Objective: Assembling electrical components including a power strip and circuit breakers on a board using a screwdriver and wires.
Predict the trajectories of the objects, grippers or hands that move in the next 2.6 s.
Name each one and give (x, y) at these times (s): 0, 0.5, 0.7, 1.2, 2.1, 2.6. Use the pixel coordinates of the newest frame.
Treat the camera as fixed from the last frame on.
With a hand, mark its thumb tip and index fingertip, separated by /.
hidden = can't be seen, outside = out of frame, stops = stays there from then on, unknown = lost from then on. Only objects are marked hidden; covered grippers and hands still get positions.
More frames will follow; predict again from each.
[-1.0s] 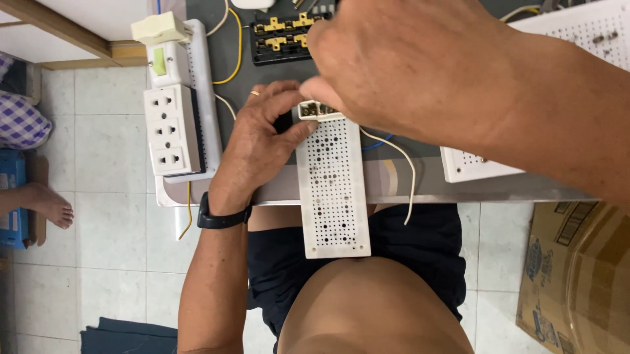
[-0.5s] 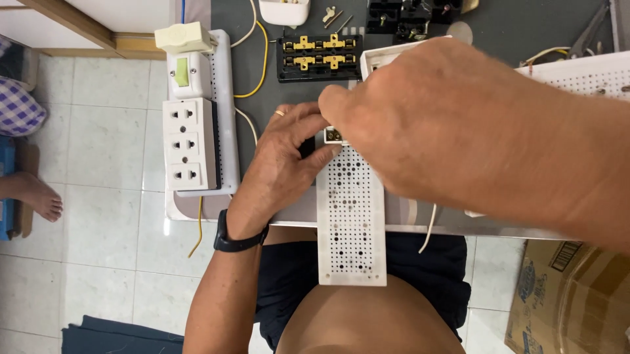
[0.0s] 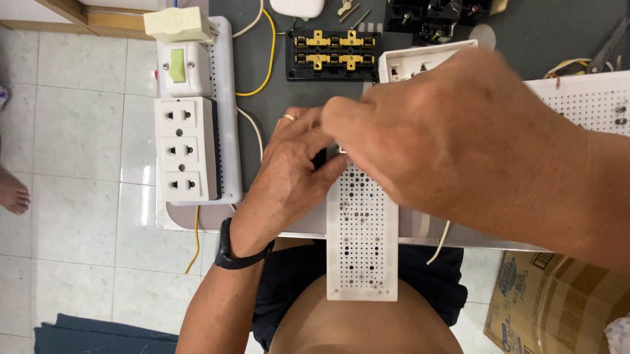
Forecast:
screwdriver: hidden hidden (358, 134) hidden hidden (376, 153)
left hand: (345, 152)/(353, 145) (348, 156)/(356, 138) (349, 155)/(355, 139) (347, 159)/(358, 133) (345, 159)/(356, 142) (351, 159)/(360, 131)
right hand: (384, 134)/(379, 143) (359, 141)/(348, 117) (345, 142)/(352, 119) (351, 141)/(390, 124) (376, 139)/(399, 147) (391, 145)/(434, 144)

